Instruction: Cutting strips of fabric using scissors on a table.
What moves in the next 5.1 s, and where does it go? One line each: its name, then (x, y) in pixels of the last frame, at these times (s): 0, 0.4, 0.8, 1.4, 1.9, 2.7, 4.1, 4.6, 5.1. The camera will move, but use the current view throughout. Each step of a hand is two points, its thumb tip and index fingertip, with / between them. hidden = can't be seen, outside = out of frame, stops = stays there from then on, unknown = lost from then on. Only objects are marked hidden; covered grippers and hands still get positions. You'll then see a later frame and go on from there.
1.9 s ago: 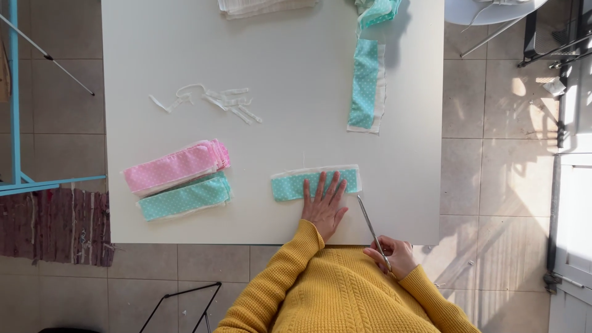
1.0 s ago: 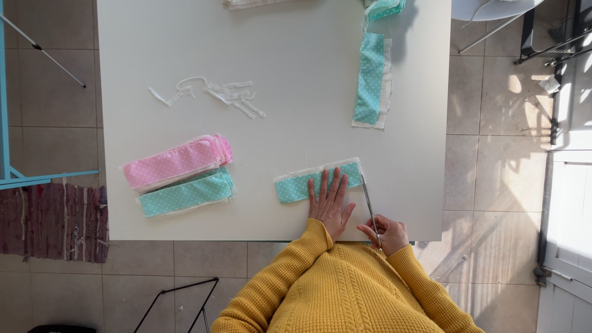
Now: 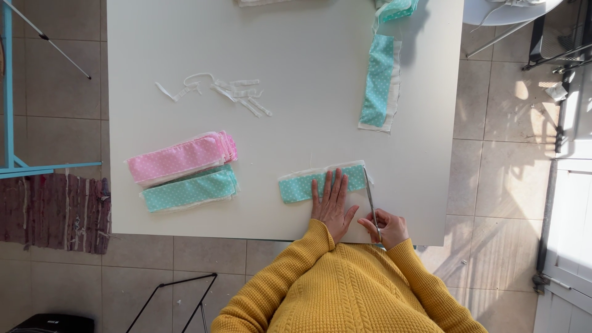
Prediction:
metal scissors: (373, 207) (373, 204) (371, 196) (333, 142) (276, 168) (221, 158) (433, 145) (359, 121) (373, 157)
teal polka-dot fabric strip: (323, 182) (323, 182) (323, 182) (299, 179) (283, 192) (194, 195) (187, 193) stops
teal polka-dot fabric strip: (380, 82) (380, 82) (380, 82) (380, 82) (380, 82) (380, 82) (374, 126) (324, 171) (296, 201)
teal polka-dot fabric strip: hidden hidden hidden hidden hidden hidden (383, 30) (344, 91) (337, 137)
left hand: (358, 207)/(342, 174) (358, 207)/(342, 175) (354, 209)/(341, 177) (293, 197)/(274, 182) (285, 195)/(279, 190) (159, 196)/(155, 196) (367, 174)/(367, 151) (341, 206)/(330, 177) (315, 217)/(311, 199)
right hand: (360, 222)/(367, 227) (360, 216)/(366, 223) (359, 211)/(367, 217) (327, 162)/(331, 148) (288, 184)/(292, 175) (230, 185)/(237, 174) (418, 161)/(424, 155) (368, 137)/(361, 121) (367, 181)/(368, 169)

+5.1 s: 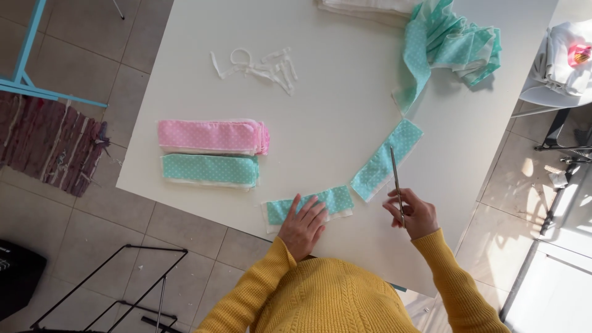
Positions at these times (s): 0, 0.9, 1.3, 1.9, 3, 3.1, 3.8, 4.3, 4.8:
metal scissors: (398, 188) (370, 207) (360, 236) (312, 243) (304, 228) (304, 228) (319, 242) (293, 172) (233, 148)
teal polka-dot fabric strip: (309, 207) (306, 208) (319, 190) (323, 189) (323, 189) (323, 189) (323, 189) (294, 202) (198, 177)
thin white fabric trimming: hidden hidden hidden (287, 201) (285, 204) (285, 203) (289, 145) stops
left hand: (324, 229)/(326, 210) (335, 229)/(329, 198) (315, 201)/(306, 176) (292, 215)/(293, 220) (290, 219)/(292, 220) (291, 220)/(292, 221) (293, 176)/(289, 170) (287, 207)/(280, 199) (172, 168)/(165, 166)
right hand: (385, 209)/(389, 197) (359, 224)/(368, 227) (355, 251)/(361, 252) (305, 262)/(311, 263) (296, 247)/(304, 250) (298, 246)/(306, 250) (319, 260)/(328, 260) (301, 192)/(303, 180) (238, 175)/(247, 162)

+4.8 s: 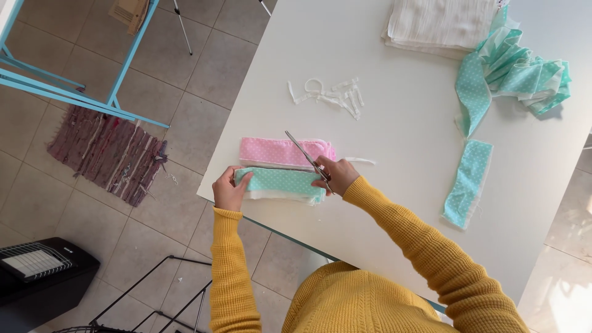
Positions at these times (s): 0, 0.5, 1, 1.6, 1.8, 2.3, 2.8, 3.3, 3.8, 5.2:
metal scissors: (310, 160) (482, 199) (489, 169) (483, 164) (468, 221) (427, 242) (429, 249) (420, 245) (360, 201) (317, 165)
teal polka-dot fabric strip: (467, 184) (467, 184) (414, 222) (379, 224) (380, 227) (380, 225) (375, 219) (382, 220) (370, 220) (274, 187)
teal polka-dot fabric strip: (473, 93) (473, 93) (459, 151) (456, 190) (470, 192) stops
left hand: (253, 174)/(246, 171) (392, 213)/(395, 199) (395, 244)/(405, 232) (380, 232)/(383, 227) (395, 224)/(395, 211) (392, 245)/(396, 225) (385, 241)/(388, 216) (359, 238)/(348, 210) (347, 219)/(344, 214) (245, 174)/(238, 176)
right hand: (312, 185)/(321, 174) (472, 213)/(479, 211) (479, 180)/(486, 176) (480, 182)/(484, 174) (458, 243)/(466, 240) (419, 259)/(429, 262) (418, 264)/(427, 268) (408, 260)/(418, 267) (362, 219)/(362, 207) (312, 188)/(322, 180)

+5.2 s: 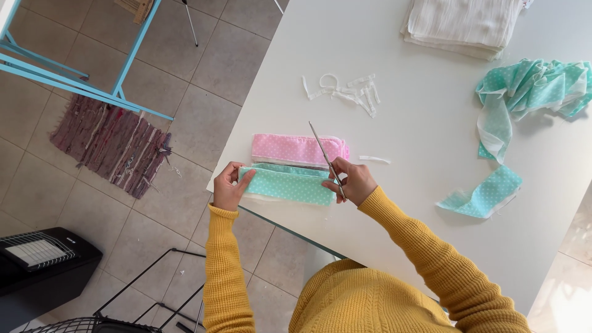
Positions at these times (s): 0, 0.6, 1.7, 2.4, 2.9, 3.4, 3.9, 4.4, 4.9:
metal scissors: (328, 162) (495, 192) (477, 135) (511, 139) outside (493, 202) (430, 249) (419, 228) (453, 193)
teal polka-dot fabric strip: (287, 185) (298, 176) stops
teal polka-dot fabric strip: (484, 195) (486, 195) (402, 192) (403, 257) (404, 255) (389, 216) (378, 220) (380, 219) (402, 221)
teal polka-dot fabric strip: (494, 128) (494, 128) (440, 130) (454, 195) (513, 214) (459, 191) stops
bunched chain of teal fabric strips: (536, 87) (536, 87) (536, 87) (527, 111) (551, 101) (533, 100) stops
left hand: (254, 171)/(247, 172) (428, 216)/(421, 198) (412, 183)/(393, 176) (413, 262)/(407, 258) (419, 250)/(411, 245) (403, 213)/(387, 203) (391, 203)/(388, 199) (392, 205)/(388, 201) (393, 215)/(389, 213)
right hand: (323, 185)/(333, 178) (465, 206)/(474, 207) (464, 158)/(468, 151) (482, 138)/(487, 146) outside (479, 221)/(479, 220) (425, 265)/(430, 269) (412, 247)/(420, 252) (425, 213)/(439, 209)

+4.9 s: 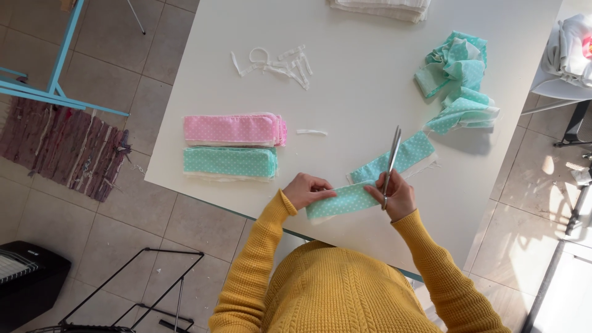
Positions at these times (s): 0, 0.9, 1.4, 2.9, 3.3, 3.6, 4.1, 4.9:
metal scissors: (390, 168) (373, 195) (268, 147) (429, 167) (396, 250) (375, 238) (367, 233) (359, 217)
teal polka-dot fabric strip: (343, 201) (310, 200) (230, 172) (228, 163) stops
teal polka-dot fabric strip: (393, 161) (393, 161) (393, 161) (380, 175) stops
left hand: (335, 195)/(332, 194) (271, 210)/(267, 213) (190, 166)/(187, 168) (356, 227)/(365, 204) (333, 221)/(333, 217) (341, 206)/(344, 210) (347, 209)/(348, 213) (347, 210)/(347, 213)
right hand: (366, 190)/(379, 185) (357, 198)/(366, 190) (266, 170)/(272, 159) (424, 185)/(434, 186) (396, 271)/(401, 271) (370, 255)/(376, 259) (363, 249)/(369, 252) (354, 237)/(364, 240)

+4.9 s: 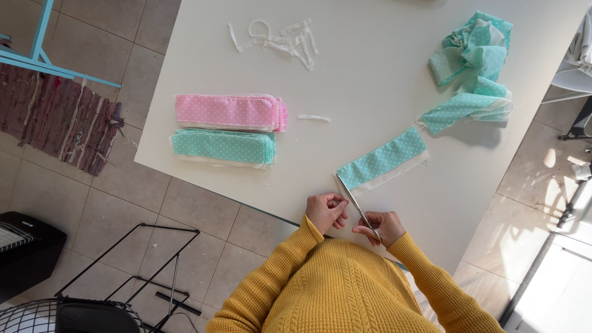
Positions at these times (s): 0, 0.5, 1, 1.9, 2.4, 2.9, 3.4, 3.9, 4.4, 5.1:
metal scissors: (359, 209) (356, 214) (419, 178) (258, 135) (240, 149) (318, 130) (410, 192) (463, 127) (403, 213) (383, 200)
teal polka-dot fabric strip: (382, 160) (382, 160) (378, 170) (223, 161) (211, 172) (221, 160) stops
teal polka-dot fabric strip: (462, 108) (462, 108) (462, 108) (462, 108) (462, 108) (462, 108) (427, 169) (385, 198) (334, 203) (327, 199)
bunched chain of teal fabric strips: (473, 52) (473, 52) (473, 52) (473, 52) (473, 52) (473, 52) (473, 52) (465, 74) (462, 80) (462, 80)
thin white fabric trimming: (339, 188) (335, 166) (324, 113) stops
left hand: (347, 202)/(347, 205) (337, 170)/(339, 171) (354, 186)/(350, 177) (189, 150)/(180, 153) (184, 168)/(182, 165) (196, 151)/(172, 149) (403, 160)/(401, 142) (375, 202)/(368, 187) (352, 193)/(338, 185) (349, 183)/(342, 182)
right hand: (354, 229)/(364, 232) (351, 232)/(362, 236) (403, 194)/(405, 178) (261, 158)/(268, 148) (250, 173)/(253, 159) (319, 147)/(320, 134) (401, 203)/(403, 195) (452, 141)/(456, 135) (403, 235)/(411, 234) (379, 219)/(389, 220)

